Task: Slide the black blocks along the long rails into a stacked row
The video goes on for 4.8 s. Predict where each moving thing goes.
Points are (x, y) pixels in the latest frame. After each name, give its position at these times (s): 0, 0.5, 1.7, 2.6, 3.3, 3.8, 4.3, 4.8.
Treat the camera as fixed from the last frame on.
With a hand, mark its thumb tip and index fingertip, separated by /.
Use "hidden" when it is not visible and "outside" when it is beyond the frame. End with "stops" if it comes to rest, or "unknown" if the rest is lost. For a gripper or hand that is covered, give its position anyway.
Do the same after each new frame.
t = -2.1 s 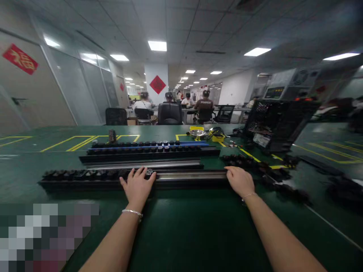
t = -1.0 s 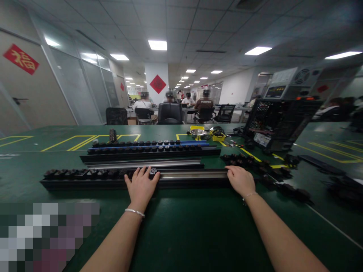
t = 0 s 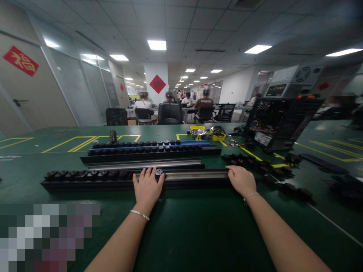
black slider block: (159, 173) (163, 173) (172, 173) (174, 175) (177, 174) (181, 174) (183, 173) (186, 173)
left hand: (163, 175)/(156, 168) (167, 176)/(159, 168) (172, 179)/(168, 170) (174, 180)/(172, 175) (175, 181)/(175, 176) (176, 182)/(177, 176) (177, 183)/(179, 175) (177, 185)/(181, 177)
right hand: (231, 170)/(226, 169) (231, 171)/(226, 169) (232, 170)/(226, 169) (231, 170)/(226, 169) (231, 170)/(226, 169) (225, 171)/(222, 168) (193, 177)/(191, 169) (181, 173)/(183, 169)

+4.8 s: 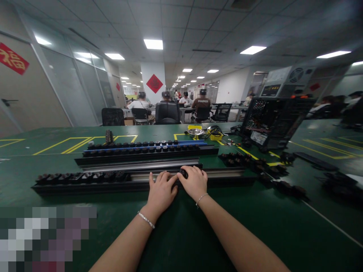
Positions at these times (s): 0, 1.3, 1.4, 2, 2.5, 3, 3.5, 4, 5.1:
black slider block: (184, 173) (191, 173) (191, 173) (196, 172) (198, 172) (201, 171) (205, 170) (205, 170) (214, 171)
right hand: (179, 173)/(181, 169) (188, 172)/(188, 170) (188, 172)/(188, 169) (193, 172)/(193, 170) (195, 172)/(194, 170) (199, 172)/(198, 170) (202, 171)/(201, 170) (202, 171)/(202, 171) (211, 171)/(211, 169)

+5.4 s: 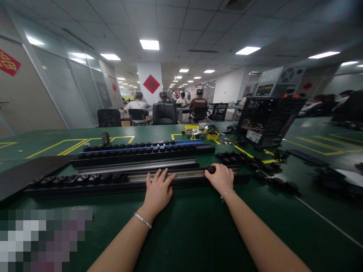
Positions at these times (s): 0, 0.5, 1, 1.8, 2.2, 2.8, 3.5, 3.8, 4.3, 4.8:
black slider block: (212, 169) (214, 169) (218, 169) (223, 169) (223, 168) (228, 168) (232, 167) (232, 168) (234, 168) (236, 168)
right hand: (207, 171)/(211, 168) (210, 170)/(212, 167) (213, 170)/(215, 168) (219, 170)/(221, 165) (220, 170)/(221, 165) (224, 170)/(227, 164) (227, 169)/(230, 164) (228, 169)/(232, 164) (229, 168)/(232, 164) (231, 169)/(235, 164)

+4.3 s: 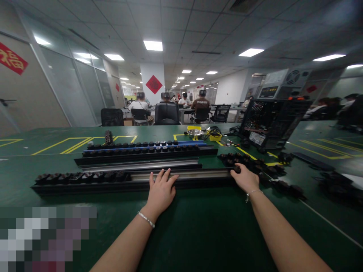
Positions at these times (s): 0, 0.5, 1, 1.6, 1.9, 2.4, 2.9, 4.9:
black slider block: (237, 169) (239, 170) (241, 170) (244, 169) (245, 169) (248, 170) (249, 169) (260, 173)
right hand: (232, 170)/(235, 166) (234, 170)/(238, 165) (235, 170)/(240, 166) (239, 170)/(242, 165) (239, 170)/(242, 165) (241, 170)/(243, 165) (242, 170)/(245, 165) (253, 171)/(256, 172)

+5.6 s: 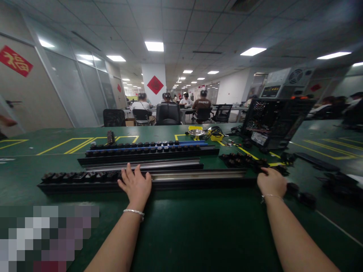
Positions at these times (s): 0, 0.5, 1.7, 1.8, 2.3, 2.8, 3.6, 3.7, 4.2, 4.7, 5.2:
black slider block: hidden hidden (134, 174) (134, 174) (136, 174) (138, 176) (140, 175) (141, 175) (143, 175) (144, 175) (146, 175)
left hand: (146, 172)/(139, 166) (140, 173)/(133, 167) (136, 174)/(131, 169) (136, 173)/(132, 169) (140, 174)/(136, 171) (143, 176)/(134, 171) (144, 176)/(136, 170) (144, 176)/(136, 170) (146, 177)/(138, 170) (147, 177)/(141, 170) (147, 177)/(145, 173)
right hand: (262, 174)/(259, 169) (232, 171)/(227, 168) stops

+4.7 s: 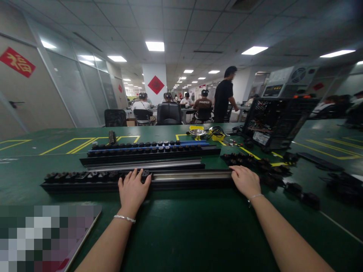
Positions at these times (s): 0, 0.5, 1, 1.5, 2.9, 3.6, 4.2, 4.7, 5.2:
black slider block: (146, 175) (147, 174) (150, 174) (151, 174) hidden (159, 174) (161, 175) (163, 174) (165, 174)

